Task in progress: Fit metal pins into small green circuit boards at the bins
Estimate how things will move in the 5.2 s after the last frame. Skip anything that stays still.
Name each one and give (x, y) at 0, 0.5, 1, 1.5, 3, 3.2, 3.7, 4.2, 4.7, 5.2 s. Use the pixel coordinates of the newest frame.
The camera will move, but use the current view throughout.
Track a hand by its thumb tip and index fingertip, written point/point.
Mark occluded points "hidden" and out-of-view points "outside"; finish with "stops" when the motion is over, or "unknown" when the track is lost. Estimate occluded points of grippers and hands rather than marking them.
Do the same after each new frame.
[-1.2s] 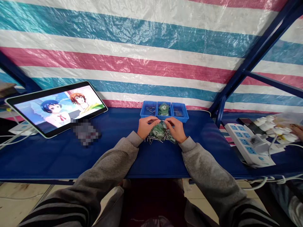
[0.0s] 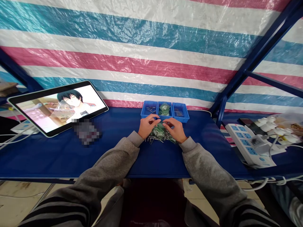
small green circuit board: hidden hidden hidden (160, 129) (163, 122) (163, 121) (161, 120) (163, 120) hidden hidden
left hand: (161, 120)/(160, 119) (161, 121)/(160, 122) (155, 117)/(156, 116) (158, 131)/(159, 127) (160, 118)/(161, 123) (162, 122)/(160, 124) (161, 122)/(158, 113) (161, 121)/(159, 118) (154, 112)/(152, 118) (160, 127)/(160, 121)
right hand: (163, 124)/(162, 123) (166, 121)/(165, 124) (167, 121)/(164, 122) (161, 131)/(164, 132) (166, 121)/(165, 122) (166, 121)/(165, 121) (168, 123)/(162, 121) (168, 121)/(165, 118) (162, 129)/(165, 132) (172, 116)/(171, 114)

